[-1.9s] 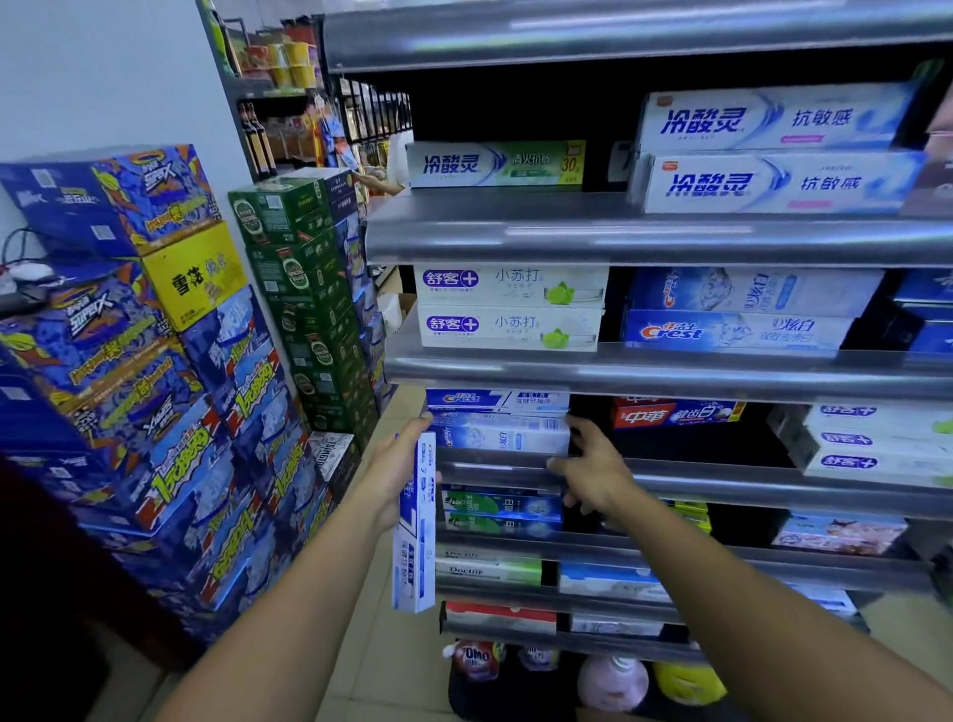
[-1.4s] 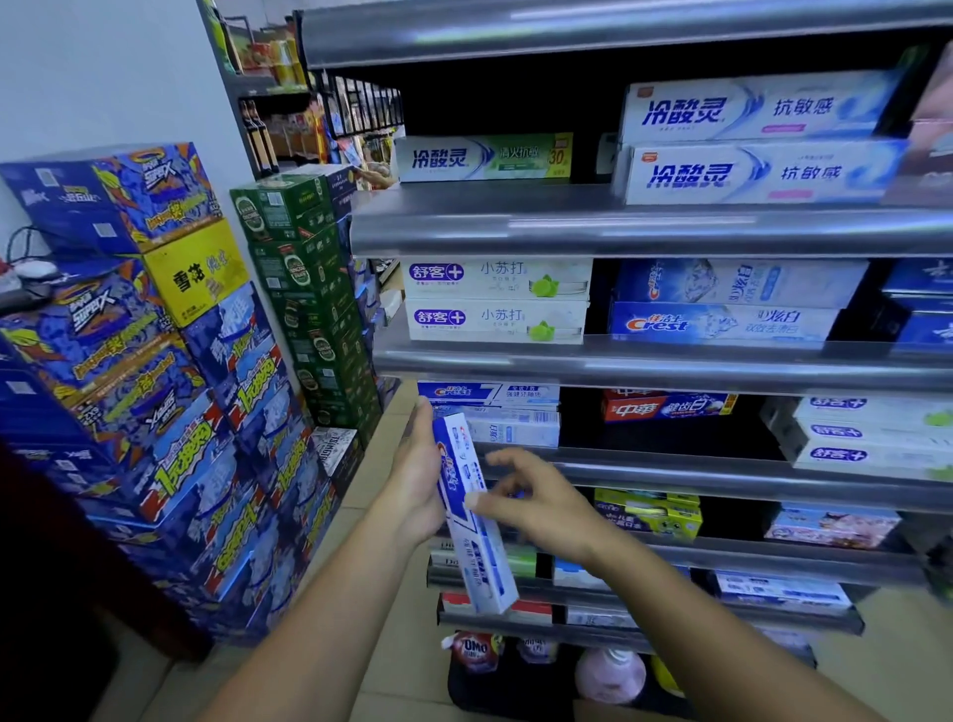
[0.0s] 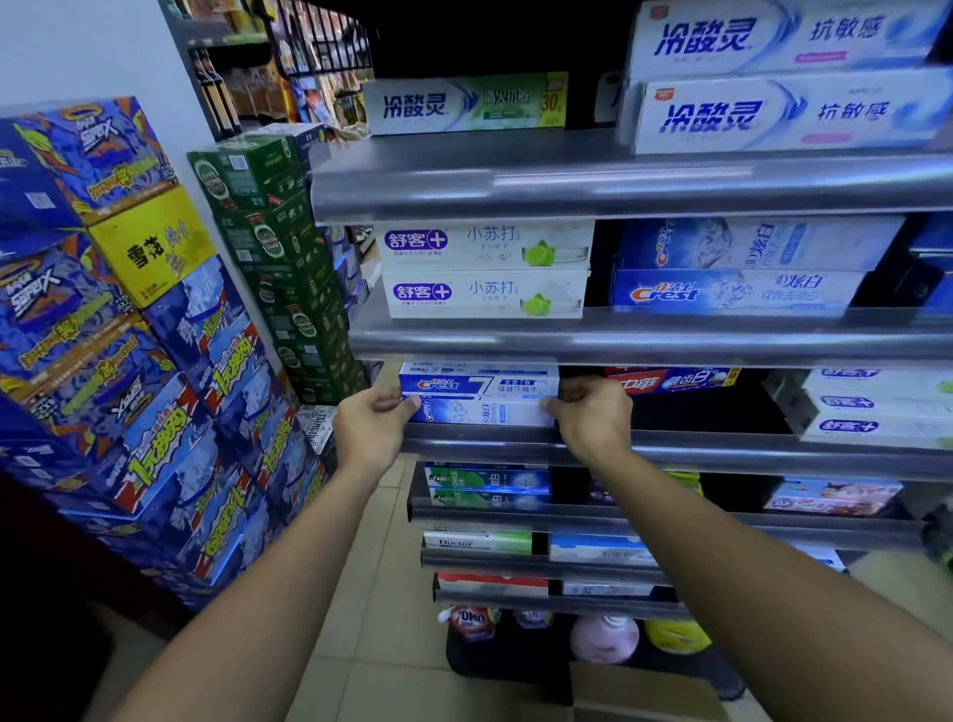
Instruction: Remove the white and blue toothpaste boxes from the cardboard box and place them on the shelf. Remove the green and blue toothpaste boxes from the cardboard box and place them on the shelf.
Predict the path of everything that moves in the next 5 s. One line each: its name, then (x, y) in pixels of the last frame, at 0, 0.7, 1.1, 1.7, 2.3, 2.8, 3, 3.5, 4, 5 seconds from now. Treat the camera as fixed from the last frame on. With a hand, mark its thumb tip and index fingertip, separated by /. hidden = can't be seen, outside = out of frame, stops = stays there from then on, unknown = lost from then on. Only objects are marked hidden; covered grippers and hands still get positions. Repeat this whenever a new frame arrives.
green and white toothpaste box: outside outside outside outside outside outside outside outside outside (750, 538)
left hand: (419, 397)/(407, 397) (521, 608)/(522, 592) outside outside outside outside outside outside outside (859, 553)/(760, 497)
right hand: (543, 399)/(556, 391) (701, 577)/(699, 574) outside outside outside outside outside outside outside outside

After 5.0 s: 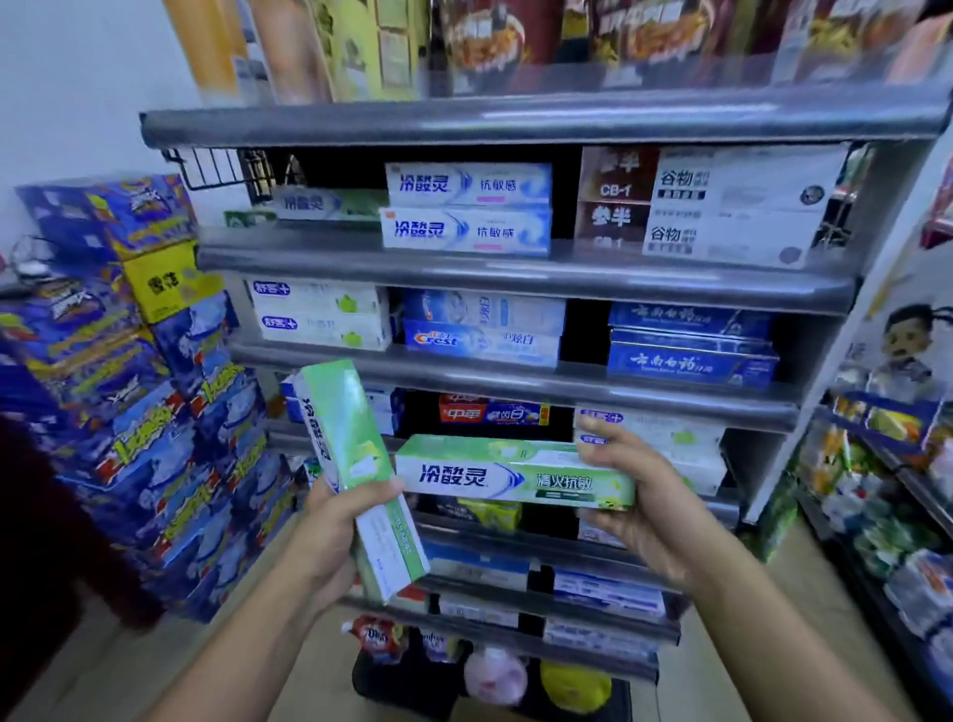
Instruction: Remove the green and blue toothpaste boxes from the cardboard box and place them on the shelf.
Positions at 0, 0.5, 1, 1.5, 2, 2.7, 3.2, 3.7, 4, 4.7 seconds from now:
green and white toothpaste box: (514, 473) (423, 383) (284, 292) (290, 216) (303, 221) (272, 215) (272, 215) (272, 215) (272, 215) (266, 206)
green and white toothpaste box: (360, 479) (258, 410) (161, 327) (152, 208) (183, 203) (165, 213) (241, 210) (281, 179) (274, 180) (262, 169)
left hand: (404, 490)/(390, 461) (296, 415)/(295, 387) (216, 326)/(180, 297) (203, 222)/(154, 185) (225, 223)/(202, 195) (157, 169)/(233, 202) (174, 216)/(176, 206) (218, 184)/(213, 169) (217, 188)/(213, 183) (212, 205)/(197, 196)
right hand: (574, 455)/(566, 433) (491, 383)/(498, 367) (313, 279)/(366, 251) (315, 200)/(371, 180) (334, 207)/(353, 195) (223, 288)/(232, 237) (314, 208)/(335, 195) (357, 174)/(380, 165) (344, 196)/(354, 165) (337, 193)/(345, 172)

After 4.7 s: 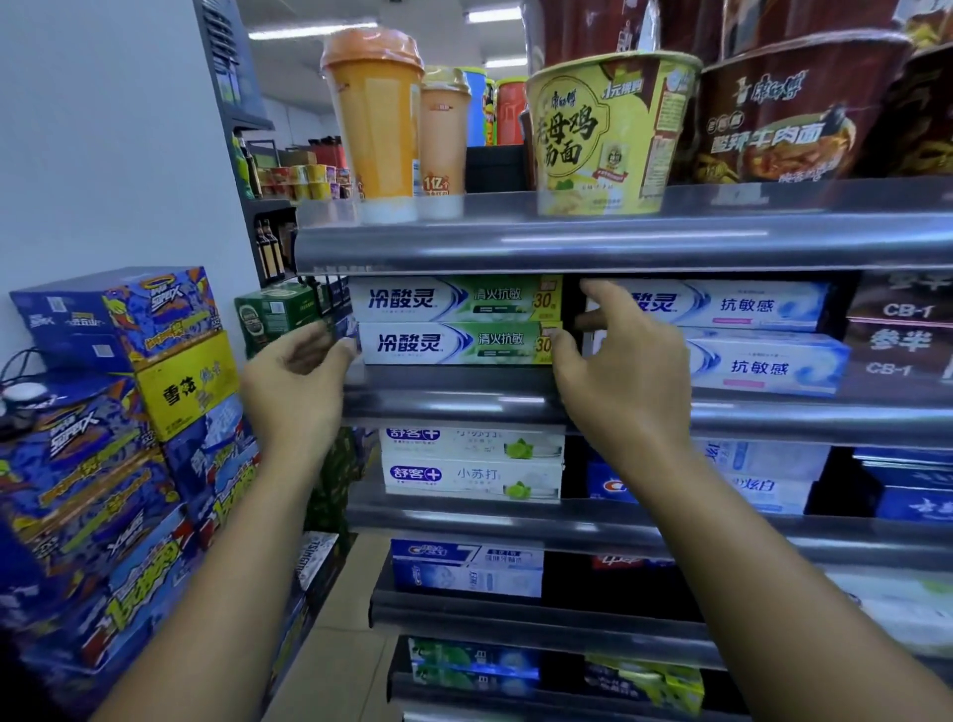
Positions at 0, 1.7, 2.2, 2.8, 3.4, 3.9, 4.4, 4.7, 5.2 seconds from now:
green and white toothpaste box: hidden hidden outside outside outside outside outside outside (949, 717)
right hand: (564, 327)/(573, 299) outside outside outside outside outside outside outside outside

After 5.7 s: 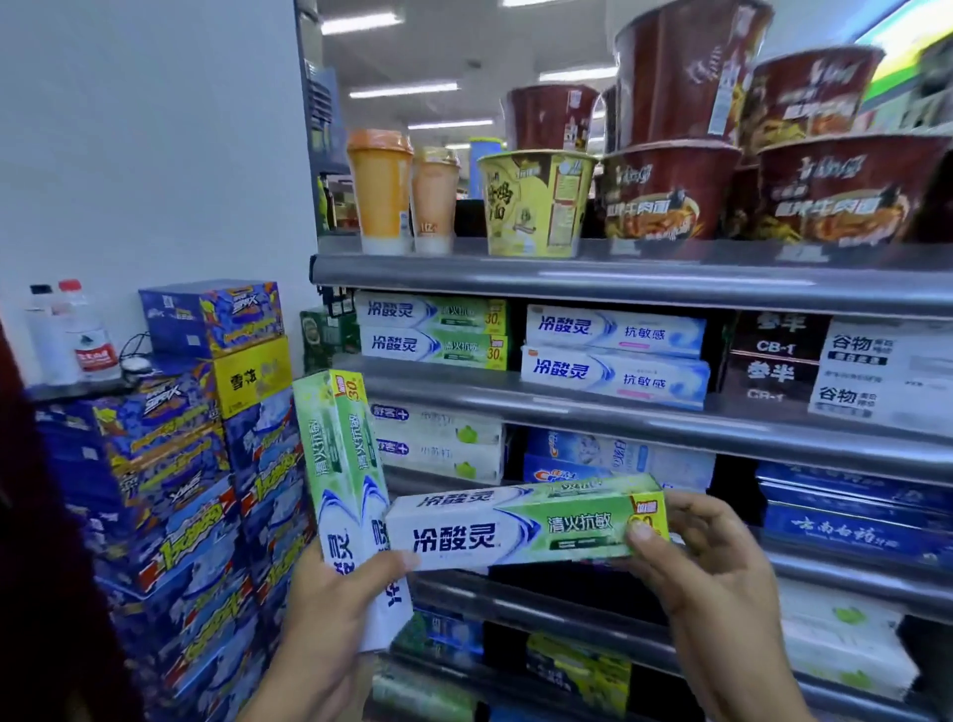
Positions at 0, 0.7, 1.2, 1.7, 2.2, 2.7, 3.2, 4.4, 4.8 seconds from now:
green and white toothpaste box: (527, 524) (420, 336) (428, 353) stops
green and white toothpaste box: (353, 506) (298, 304) (343, 325) (387, 396) (412, 326) (417, 318) hidden hidden hidden
left hand: (431, 575)/(393, 505) (354, 352)/(322, 326) (362, 380)/(347, 358) (350, 455)/(394, 411) (361, 334)/(335, 303) unknown
right hand: (641, 547)/(653, 507) (493, 342)/(515, 320) (489, 344)/(493, 336) (422, 366)/(435, 300) (472, 339)/(505, 297) (486, 329)/(503, 311) outside outside outside

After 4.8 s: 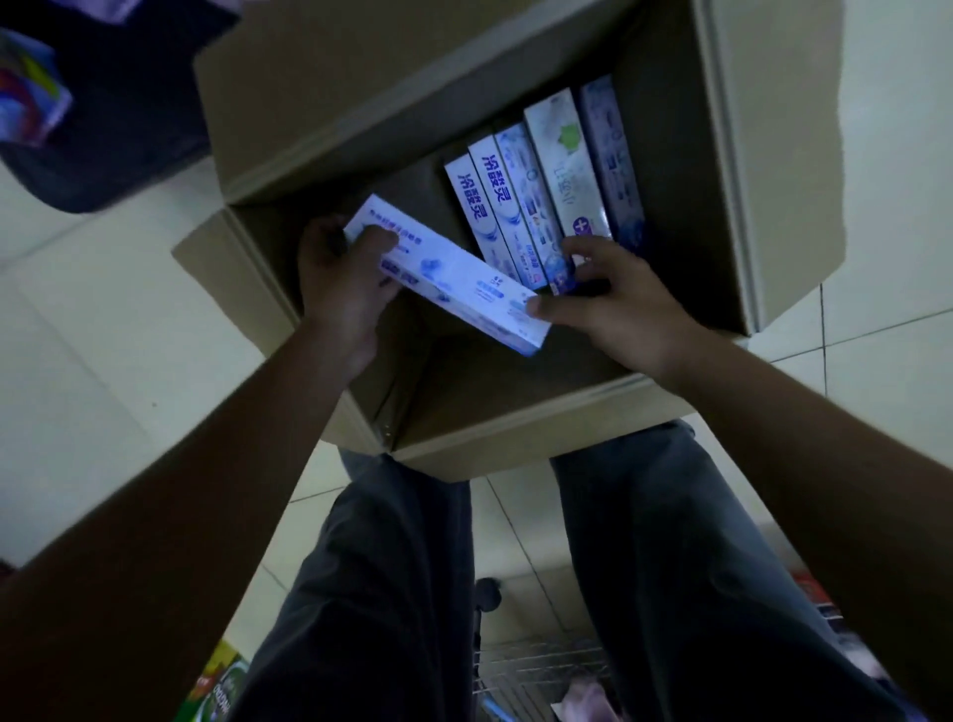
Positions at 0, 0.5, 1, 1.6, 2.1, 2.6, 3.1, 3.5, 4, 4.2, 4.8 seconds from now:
white and blue toothpaste box: (447, 275) (585, 255) (597, 248) (642, 273) hidden hidden hidden hidden hidden hidden hidden
white and blue toothpaste box: (482, 220) (482, 220) (494, 249) (433, 288) hidden hidden hidden hidden hidden hidden hidden
left hand: (394, 243)/(369, 227) (450, 207)/(430, 174) (484, 215)/(456, 190) (432, 269)/(377, 201) unknown
right hand: (527, 304)/(551, 252) (618, 260)/(626, 248) (637, 231)/(639, 243) (741, 214)/(719, 278) unknown

